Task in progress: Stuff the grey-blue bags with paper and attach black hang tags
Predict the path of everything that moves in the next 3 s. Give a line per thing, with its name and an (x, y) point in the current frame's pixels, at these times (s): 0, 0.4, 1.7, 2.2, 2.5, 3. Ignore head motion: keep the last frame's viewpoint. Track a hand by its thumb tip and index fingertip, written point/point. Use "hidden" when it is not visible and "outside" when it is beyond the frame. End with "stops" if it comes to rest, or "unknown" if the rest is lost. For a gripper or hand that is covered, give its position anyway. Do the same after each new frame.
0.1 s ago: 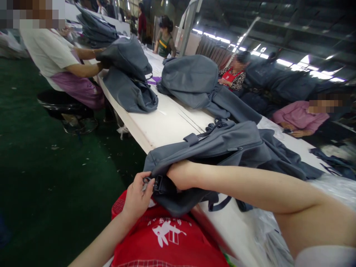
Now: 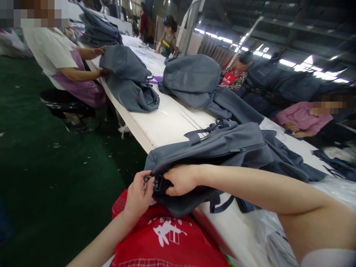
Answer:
small white cloth: hidden (145, 185) (142, 191) (147, 192) (146, 193) (134, 182)
left hand: (151, 179)/(149, 173) (141, 177)/(143, 172) (147, 186)/(148, 188) (148, 189)/(151, 190) (149, 188)/(152, 187) (143, 175)/(141, 172)
right hand: (166, 194)/(168, 184) (160, 187)/(163, 182) (157, 183)/(164, 187) (152, 183)/(157, 183) (159, 182)/(159, 180) (184, 196)/(186, 184)

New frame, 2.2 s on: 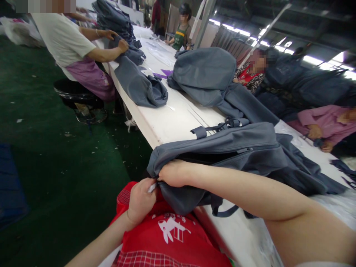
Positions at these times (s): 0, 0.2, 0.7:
grey-blue duffel bag: (211, 157) (211, 156) (217, 163)
small white cloth: (152, 188) (151, 189) (139, 177)
left hand: (153, 184)/(156, 186) (154, 184)/(157, 184) (149, 171)/(147, 168)
right hand: (158, 179)/(162, 180) (165, 179)/(165, 177) (191, 198)/(193, 184)

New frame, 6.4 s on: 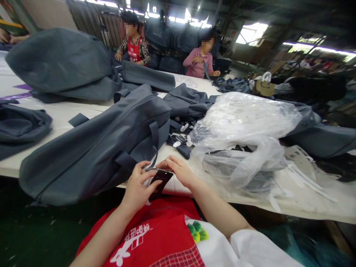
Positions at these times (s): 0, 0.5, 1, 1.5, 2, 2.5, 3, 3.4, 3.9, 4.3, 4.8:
grey-blue duffel bag: (100, 148) (100, 148) (100, 148) (100, 148) (100, 148) (100, 148) (100, 148) (100, 148) (100, 148) (100, 148) (100, 134)
small white cloth: (147, 200) (146, 202) (146, 210) (151, 197) (155, 187) (151, 200) (147, 215) (149, 212) (137, 219) (108, 247) (77, 224)
black hang tag: (161, 180) (162, 182) (168, 191) (169, 177) (164, 179) (158, 183) (162, 187) (159, 188) (154, 197) (135, 211) (101, 189)
left hand: (159, 179)/(158, 176) (161, 178)/(155, 178) (167, 190)/(164, 187) (163, 189)/(166, 186) (162, 183)/(156, 185) (161, 183)/(162, 179) (160, 185)/(161, 188) (157, 180)/(157, 176) (153, 188)/(152, 182) (130, 197)/(133, 203) (97, 171)/(104, 175)
right hand: (166, 160)/(164, 167) (174, 153)/(172, 160) unknown

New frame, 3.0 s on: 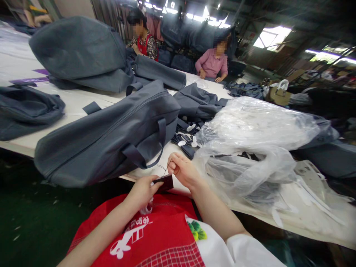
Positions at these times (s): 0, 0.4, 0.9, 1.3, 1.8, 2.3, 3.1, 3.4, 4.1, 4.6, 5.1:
grey-blue duffel bag: (111, 137) (111, 137) (111, 137) (111, 137) (113, 124) (115, 126) (117, 128) (118, 129) (117, 131) (115, 131) (119, 131)
small white cloth: (146, 208) (149, 205) (138, 210) (110, 232) (83, 206) hidden hidden hidden hidden hidden (99, 173)
black hang tag: (164, 183) (161, 183) (156, 192) (137, 202) (108, 177) hidden hidden hidden hidden hidden (117, 162)
left hand: (162, 181)/(162, 184) (160, 175)/(160, 171) (156, 183)/(155, 177) (134, 188)/(136, 195) (106, 159)/(111, 164) (117, 156)/(118, 159) (117, 150)/(120, 138) (119, 152)/(121, 141) (121, 153)/(123, 144) (120, 153)/(126, 144) (109, 133)/(111, 148)
right hand: (171, 155)/(172, 162) (168, 154)/(167, 159) (167, 148)/(169, 154) (133, 174)/(132, 180) (123, 136)/(112, 130) (120, 147)/(126, 149) (124, 120)/(130, 129) (127, 121)/(132, 131) (123, 126)/(129, 137) (126, 124)/(133, 134) (141, 144)/(145, 148)

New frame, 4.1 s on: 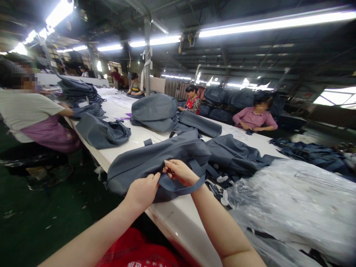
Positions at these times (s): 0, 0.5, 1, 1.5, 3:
small white cloth: hidden hidden (137, 191) (137, 191) (129, 200)
black hang tag: hidden hidden (151, 188) (151, 192) (167, 194)
left hand: (156, 182)/(158, 174) (155, 181)/(160, 175) (154, 163)/(150, 174) (157, 165)/(150, 177) (153, 168)/(146, 179)
right hand: (165, 161)/(165, 170) (167, 160)/(168, 168) (173, 179)/(174, 184) (156, 232)/(154, 202) (169, 194)/(170, 196)

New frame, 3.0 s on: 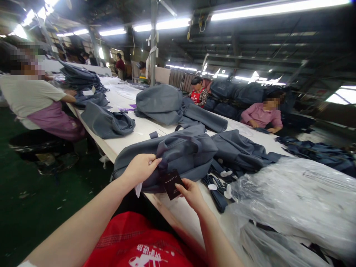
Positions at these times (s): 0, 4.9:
grey-blue duffel bag: (167, 156) (136, 111)
grey-blue duffel bag: (240, 151) (230, 145)
right hand: (175, 185)/(176, 187) (248, 99)/(240, 98)

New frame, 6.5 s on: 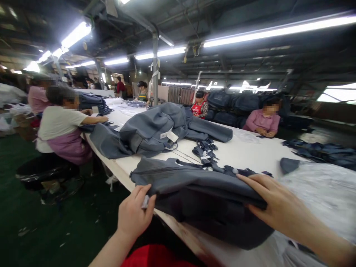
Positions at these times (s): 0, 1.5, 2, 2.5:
grey-blue duffel bag: (203, 197) (198, 202) (194, 197) (173, 187)
small white cloth: (146, 201) (124, 192) (139, 166) (136, 175)
left hand: (152, 196)/(151, 187) (131, 170)/(129, 171) (149, 171)/(148, 155) (146, 168)/(143, 171)
right hand: (252, 197)/(237, 176) (244, 203)/(228, 189) (209, 195)/(194, 181) (209, 151)/(201, 151)

